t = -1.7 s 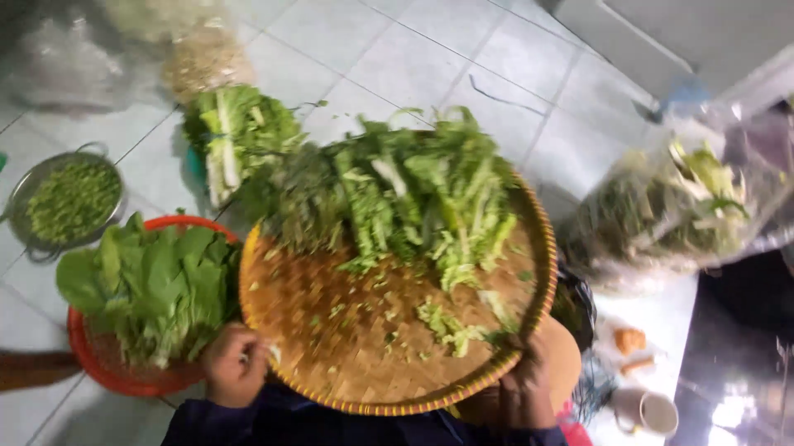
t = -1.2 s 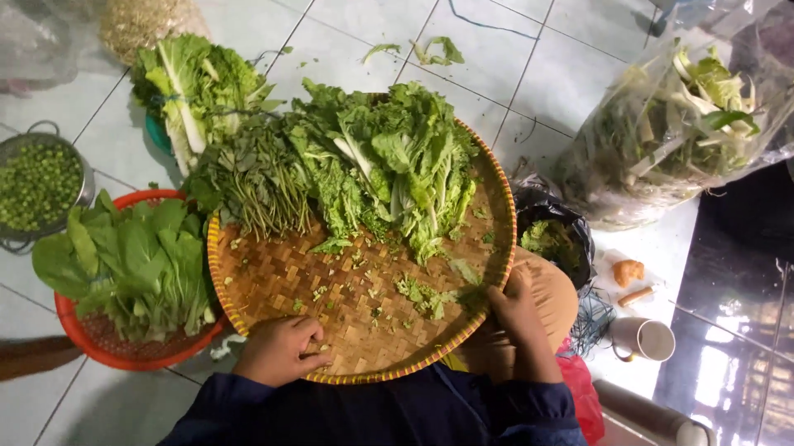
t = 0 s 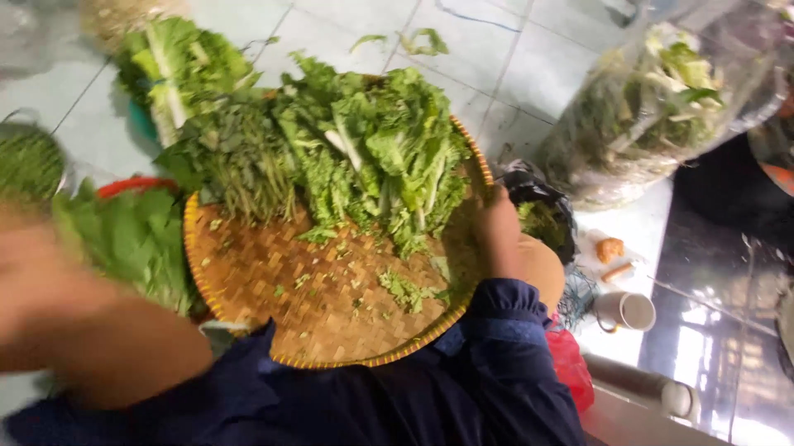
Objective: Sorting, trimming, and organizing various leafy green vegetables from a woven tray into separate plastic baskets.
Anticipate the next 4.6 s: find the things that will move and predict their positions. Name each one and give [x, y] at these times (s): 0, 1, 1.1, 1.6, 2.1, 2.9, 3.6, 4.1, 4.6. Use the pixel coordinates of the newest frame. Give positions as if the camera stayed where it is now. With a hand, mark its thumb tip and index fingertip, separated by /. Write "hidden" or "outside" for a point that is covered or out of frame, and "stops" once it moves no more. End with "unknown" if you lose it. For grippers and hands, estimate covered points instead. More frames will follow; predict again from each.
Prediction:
round woven bamboo tray: [339, 221] [299, 220] stops
bunch of napa cabbage leaves: [419, 167] [409, 162] [416, 162] [375, 213] [314, 208] [305, 210] [283, 201] [322, 202] [304, 202]
handful of leaf scraps: [409, 290] [409, 290] [409, 290] [409, 290] [409, 290] [409, 290] [409, 290] [388, 278] [530, 212]
left hand: [20, 242]/[72, 245] [347, 208]/[354, 225] [341, 207]/[349, 224] [361, 253]/[363, 237] [325, 236]/[359, 190] [357, 222]/[363, 228] [307, 206]/[321, 226] [345, 210]/[359, 220] [326, 209]/[346, 221]
right hand: [475, 197]/[492, 188] [397, 195]/[428, 194] [407, 198]/[429, 194] [368, 244]/[391, 222] [345, 251]/[360, 207] [345, 263]/[342, 215] [445, 223]/[450, 221] [394, 308]/[397, 268] [546, 225]/[557, 207]

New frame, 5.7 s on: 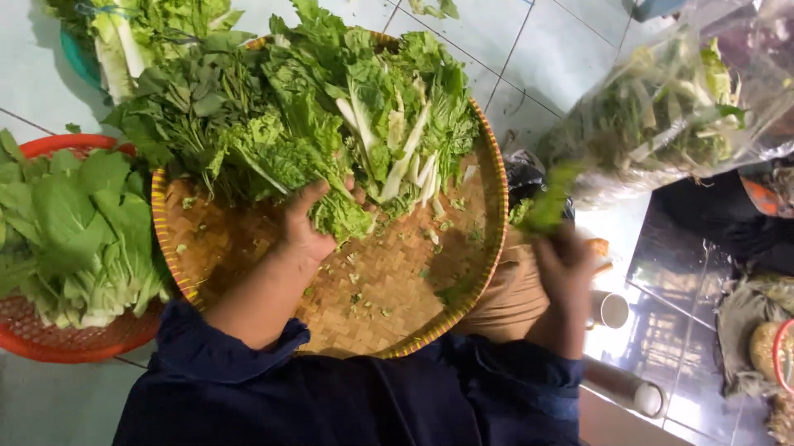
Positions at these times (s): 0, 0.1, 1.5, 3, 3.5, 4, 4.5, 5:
bunch of napa cabbage leaves: [298, 167] [308, 169] [345, 178] [337, 176] [345, 181] [339, 191] [337, 187] [330, 184]
large pale cabbage leaf: hidden hidden hidden [477, 134] [379, 120] [374, 162] [375, 153] [359, 168]
small torn green leaf: [552, 198] [590, 203] hidden hidden hidden hidden hidden hidden
left hand: [325, 181]/[351, 176] [335, 186]/[360, 183] [390, 199]/[359, 199] [380, 195]/[361, 197] [393, 226]/[384, 223] [374, 215]/[379, 221] [393, 217]/[382, 199] [362, 202]/[368, 198]
right hand: [527, 241]/[530, 230] [566, 236]/[575, 229] [449, 181]/[472, 186] [467, 188]/[477, 177] [403, 222]/[409, 182] [378, 232]/[411, 185] [408, 233]/[407, 195] [479, 195]/[486, 177]

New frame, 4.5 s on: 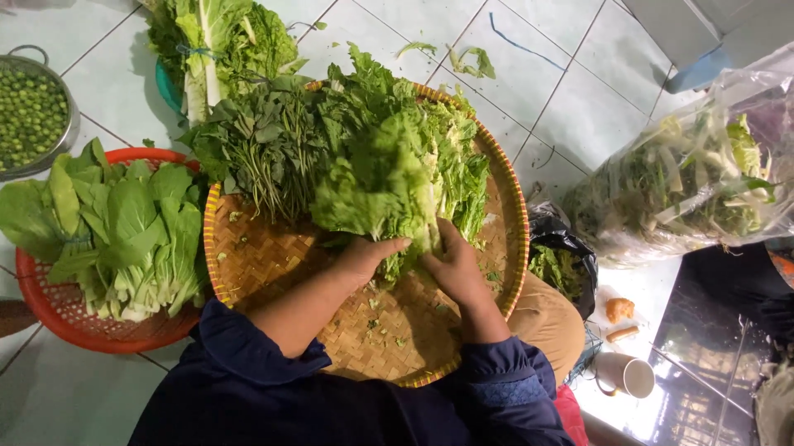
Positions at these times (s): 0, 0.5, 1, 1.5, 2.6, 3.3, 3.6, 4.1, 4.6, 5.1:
bunch of napa cabbage leaves: [363, 208] [354, 205] [363, 208] [362, 208] [364, 200] [363, 197] [367, 194] [402, 216] [442, 220] [403, 239]
large pale cabbage leaf: [407, 180] [388, 193] [394, 189] [487, 190] stops
left hand: [414, 240]/[403, 224] [384, 225]/[388, 222] [399, 229]/[412, 230] [378, 235]/[387, 231] [387, 231]/[394, 239] [397, 230]/[390, 227] [411, 241]/[399, 227] [434, 291]/[420, 246] [420, 248]/[419, 218] [412, 301]/[425, 297]
right hand: [426, 257]/[427, 222] [496, 228]/[503, 211] [432, 243]/[431, 235] [515, 220]/[516, 221] [416, 234]/[423, 219] [407, 242]/[430, 235] [436, 236]/[442, 234] [387, 250]/[412, 257] [433, 243]/[444, 228] [436, 293]/[431, 258]

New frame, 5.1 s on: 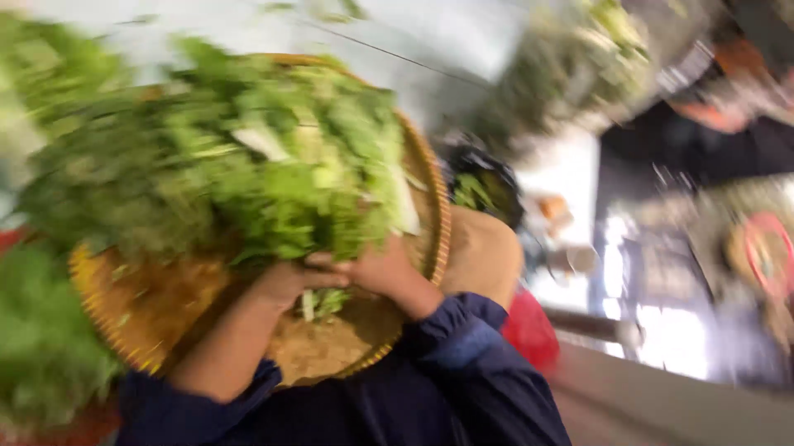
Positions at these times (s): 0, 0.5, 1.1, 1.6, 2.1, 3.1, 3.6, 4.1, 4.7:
bunch of napa cabbage leaves: [304, 229] [315, 225] [272, 219] [313, 227] [329, 223] [349, 264] [341, 273] [339, 292] [340, 293]
thin blue tie string: hidden hidden hidden [420, 225] [353, 259] [346, 240] [320, 230] [313, 252] [341, 268]
left hand: [337, 287]/[350, 278] [340, 269]/[353, 265] [303, 254]/[317, 228] [327, 264]/[352, 224] [352, 272]/[353, 249] [333, 280]/[342, 242] [338, 254]/[337, 264] [341, 275]/[340, 272] [335, 273]/[333, 273]
right hand: [355, 272]/[339, 239] [565, 283]/[564, 276] [574, 276]/[576, 274] [439, 265]/[442, 270] [376, 272]/[374, 267] [344, 268]/[351, 259] [341, 278]/[346, 270] [350, 266]/[349, 265] [346, 285]/[352, 265]

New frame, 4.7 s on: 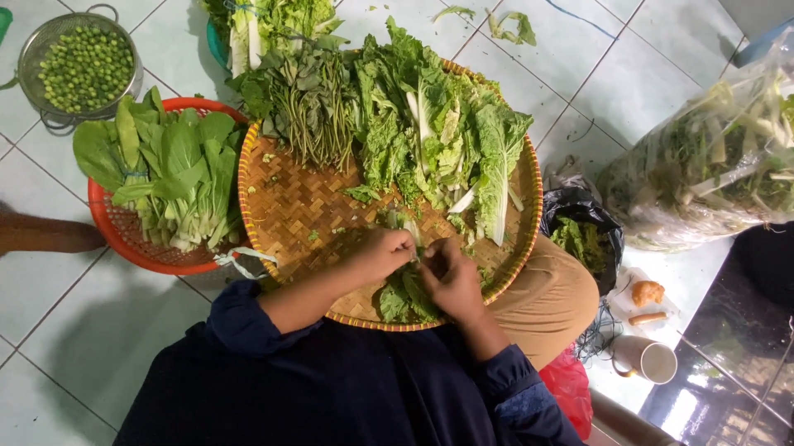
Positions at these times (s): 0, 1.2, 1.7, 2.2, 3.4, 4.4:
thin blue tie string: [417, 251] [406, 259] [404, 271] [405, 265] [421, 264] [424, 255]
left hand: [409, 254]/[407, 254] [399, 253]/[394, 255] [391, 297]/[387, 301] [412, 248]/[415, 248] [418, 258]/[416, 260] [417, 243]/[412, 255]
right hand: [415, 267]/[428, 252] [425, 256]/[427, 260] stops

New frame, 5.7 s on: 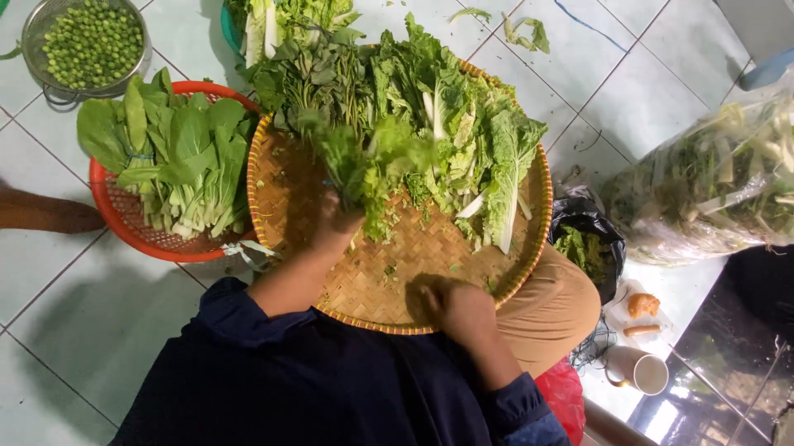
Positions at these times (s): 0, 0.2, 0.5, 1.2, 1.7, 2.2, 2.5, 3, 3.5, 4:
bunch of napa cabbage leaves: [366, 167] [373, 175] [344, 119] outside [232, 3] [227, 22] [220, 20] [226, 9] [244, 23] [244, 23]
thin blue tie string: hidden hidden [344, 159] [271, 62] [231, 9] [233, 35] hidden hidden hidden hidden
left hand: [357, 211]/[361, 198] [360, 206]/[364, 196] [339, 161]/[353, 156] [223, 1]/outside [237, 15]/[227, 11] [246, 38]/[239, 56] [237, 31]/[181, 22] [271, 31]/outside [324, 73]/[291, 34] [457, 206]/[462, 215]
right hand: [420, 292]/[432, 291] [413, 310]/[415, 303] [413, 308]/[425, 308] [414, 304]/[414, 297] [411, 297]/[413, 294] [413, 291]/[415, 292] [416, 300]/[421, 300] [422, 302]/[430, 301] [426, 300]/[435, 297] [442, 305]/[444, 303]

